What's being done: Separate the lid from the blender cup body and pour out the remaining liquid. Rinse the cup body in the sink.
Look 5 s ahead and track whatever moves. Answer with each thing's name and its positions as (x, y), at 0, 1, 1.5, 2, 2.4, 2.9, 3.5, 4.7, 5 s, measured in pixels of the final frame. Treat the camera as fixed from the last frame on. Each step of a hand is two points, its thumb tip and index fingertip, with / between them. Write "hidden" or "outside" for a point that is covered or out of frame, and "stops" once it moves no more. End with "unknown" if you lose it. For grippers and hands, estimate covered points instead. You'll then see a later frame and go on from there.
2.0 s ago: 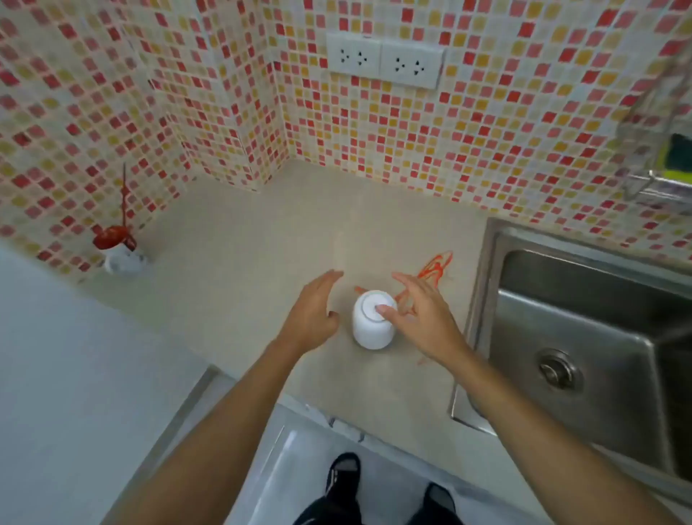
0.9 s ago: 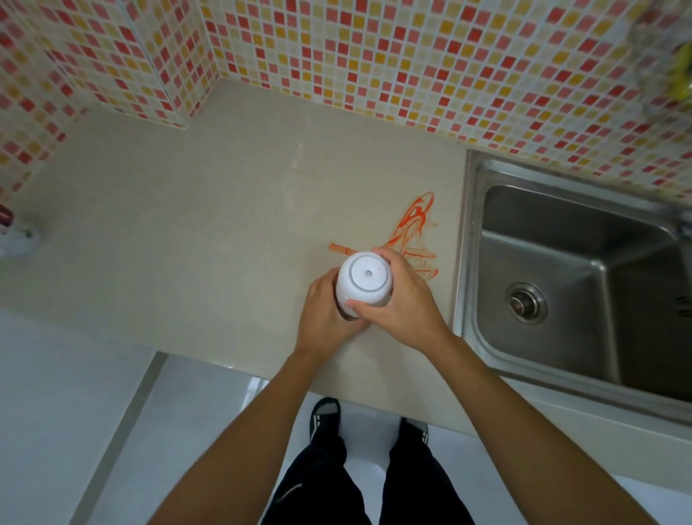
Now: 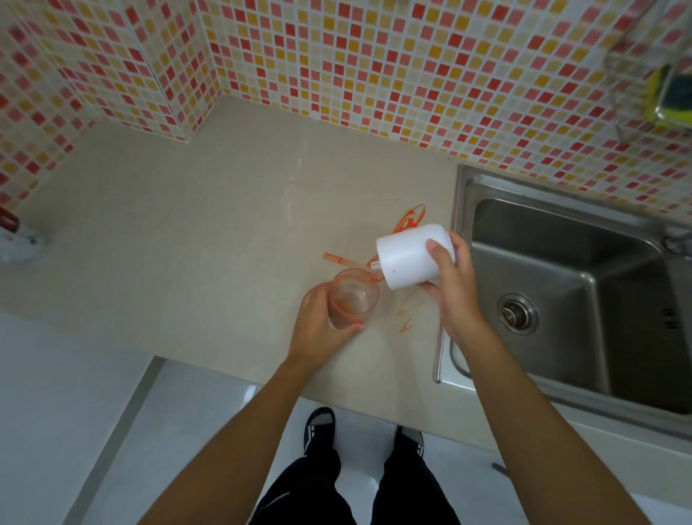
white blender lid: (414, 257) (361, 203) (359, 208) (355, 219) stops
clear blender cup body: (354, 296) (336, 272) (329, 272) (370, 269) (483, 291) (534, 312) (528, 316) (684, 243) outside
white stirring rod: (375, 265) (356, 171) (358, 199) (364, 203) (364, 203) (364, 203) (364, 203) hidden hidden
left hand: (365, 326)/(342, 288) (358, 293)/(322, 256) (353, 292)/(317, 255) (391, 293)/(364, 255) (501, 319)/(474, 271) (552, 340)/(526, 292) (510, 334)/(526, 301) (690, 269)/(672, 227) outside/(684, 226)
right hand: (427, 244)/(439, 231) (351, 220)/(378, 199) (348, 236)/(377, 203) (409, 241)/(436, 207) (527, 333)/(551, 310) (581, 369)/(605, 354) (582, 372)/(603, 356) outside outside

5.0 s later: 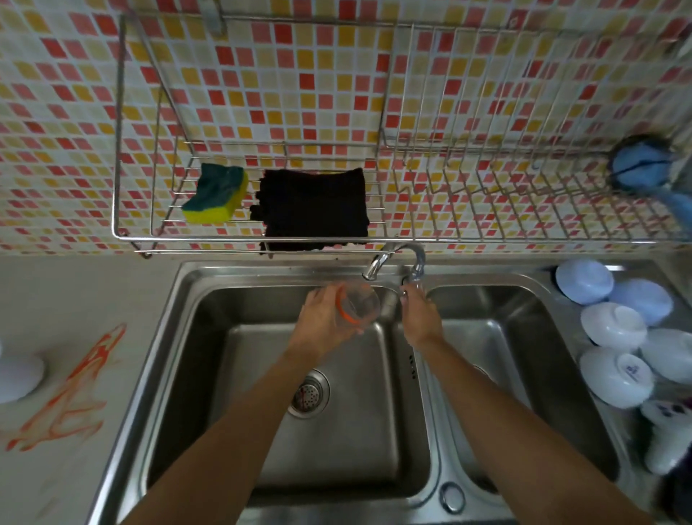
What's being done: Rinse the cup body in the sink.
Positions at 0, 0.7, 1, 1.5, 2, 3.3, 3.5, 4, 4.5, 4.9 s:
clear blender cup body: (356, 306) (354, 308) (362, 307) (362, 310) (370, 310) (343, 349) (337, 361) (295, 354) (265, 403) (200, 361)
left hand: (364, 333)/(346, 286) (370, 337)/(348, 294) (375, 333)/(353, 290) (373, 339)/(353, 296) (380, 339)/(359, 298) (346, 371)/(339, 327) (329, 385)/(331, 344) (286, 389)/(312, 355) (283, 424)/(257, 378) (220, 382)/(181, 332)
right hand: (409, 299)/(403, 288) (401, 299)/(399, 292) (402, 299)/(399, 292) (407, 292)/(408, 291) (412, 335)/(428, 321) (422, 389)/(421, 352) (421, 391)/(422, 353) (424, 392)/(422, 355) (355, 401)/(364, 364) (252, 314)/(261, 269)

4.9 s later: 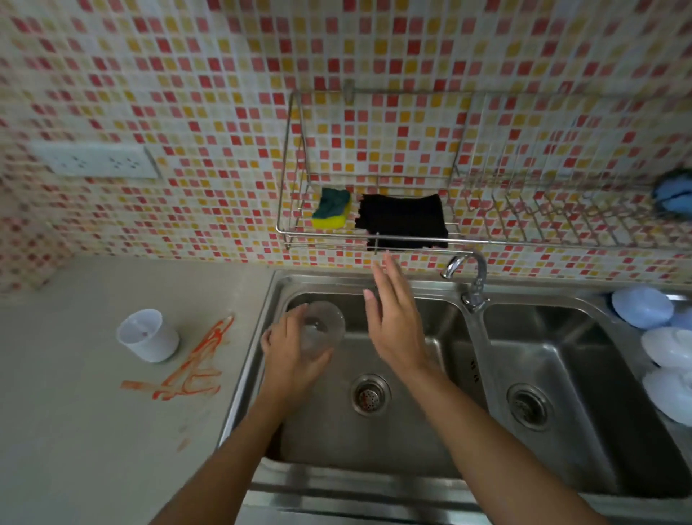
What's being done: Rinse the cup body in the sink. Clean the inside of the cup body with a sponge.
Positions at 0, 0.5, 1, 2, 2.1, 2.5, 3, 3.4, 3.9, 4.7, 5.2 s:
clear blender cup body: (319, 328) (296, 287) (301, 300) (345, 304) (344, 309) (346, 313) (343, 310) (339, 304) (342, 303) (343, 308) (339, 296)
yellow and green sponge: (331, 209) (328, 209) (364, 198) (348, 320) (364, 314) (366, 316) (355, 319) (348, 312) (353, 306) (355, 315) (351, 302)
left hand: (332, 346)/(306, 305) (309, 308)/(283, 264) (313, 320)/(292, 273) (348, 332)/(343, 286) (352, 332)/(345, 288) (354, 338)/(353, 292) (345, 339)/(347, 290) (352, 333)/(334, 279) (341, 323)/(347, 279) (340, 331)/(353, 286) (348, 327)/(331, 271)
right hand: (368, 289)/(375, 258) (322, 203)/(343, 194) (359, 205)/(353, 200) (357, 329)/(341, 319) (373, 327)/(356, 319) (382, 337)/(362, 323) (367, 343)/(356, 326) (358, 321)/(350, 315) (373, 322)/(354, 308) (371, 337)/(355, 323) (356, 307)/(353, 308)

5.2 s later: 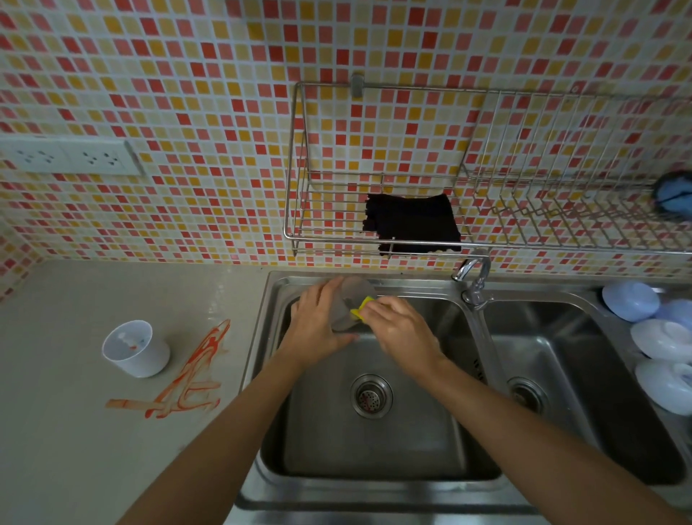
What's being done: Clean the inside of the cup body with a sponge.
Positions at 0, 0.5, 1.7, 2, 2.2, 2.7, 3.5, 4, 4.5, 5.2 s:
clear blender cup body: (350, 303) (346, 317) (356, 309) (353, 304) (352, 299) (347, 317) (351, 308) (339, 306) (350, 305) (330, 295)
yellow and green sponge: (362, 308) (362, 316) (368, 306) (365, 315) (360, 307) (359, 315) (357, 319) (344, 317) (362, 314) (357, 207)
left hand: (361, 336)/(340, 277) (350, 344)/(348, 291) (358, 333)/(365, 278) (359, 331)/(361, 278) (363, 325)/(346, 268) (357, 346)/(361, 292) (356, 329)/(356, 278) (351, 328)/(335, 283) (357, 330)/(354, 280) (343, 319)/(324, 271)
right hand: (370, 315)/(365, 315) (388, 334)/(365, 323) (395, 323)/(372, 314) (379, 328)/(367, 323) (372, 319)/(364, 316) (380, 335)/(368, 326) (363, 331)/(356, 326) (355, 328)/(346, 322) (385, 331)/(358, 319) (353, 203)/(351, 199)

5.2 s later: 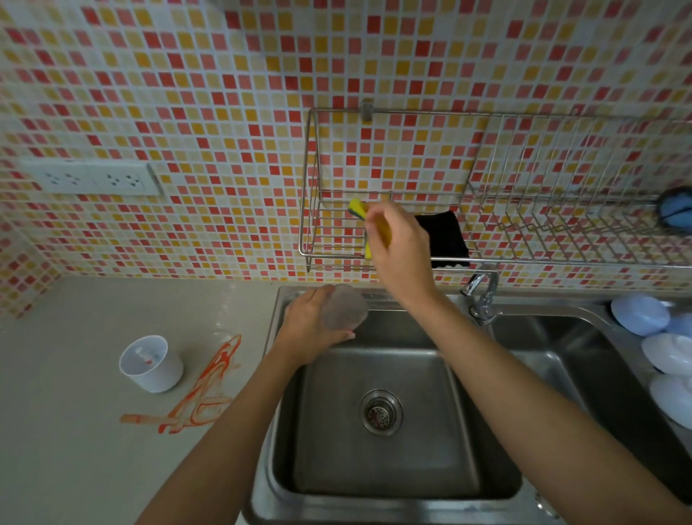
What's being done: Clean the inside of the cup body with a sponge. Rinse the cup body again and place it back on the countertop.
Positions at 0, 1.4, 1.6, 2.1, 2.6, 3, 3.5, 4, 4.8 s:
clear blender cup body: (343, 310) (461, 315) (463, 314) (464, 318) (452, 336) (454, 335) (442, 350) (399, 369) (403, 377)
yellow and green sponge: (370, 225) (350, 230) stops
left hand: (355, 333)/(336, 286) (475, 338)/(454, 299) (477, 332)/(455, 298) (480, 338)/(464, 311) (467, 360)/(451, 323) (469, 357)/(451, 318) (452, 372)/(447, 331) (406, 386)/(418, 353) (415, 402)/(402, 356)
right hand: (366, 222)/(364, 218) (477, 320)/(471, 316) (477, 319)/(469, 315) (478, 320)/(470, 315) (476, 320)/(471, 316) (475, 319)/(471, 315) (497, 313)/(490, 311) (495, 358)/(492, 348) (479, 385)/(489, 366)

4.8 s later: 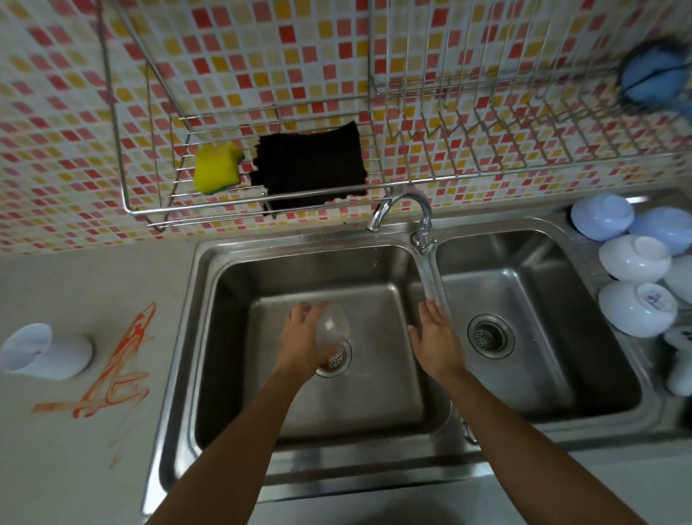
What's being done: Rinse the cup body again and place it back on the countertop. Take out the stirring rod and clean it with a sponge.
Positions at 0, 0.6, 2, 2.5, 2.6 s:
clear blender cup body: (330, 325) (205, 366) outside stops
left hand: (341, 349)/(326, 303) (236, 373)/(196, 349) outside (13, 343)/(29, 329) (18, 352)/(30, 330)
right hand: (411, 322)/(424, 299) (325, 351)/(341, 313) (64, 380)/(90, 328) outside/(27, 332) outside/(29, 330)

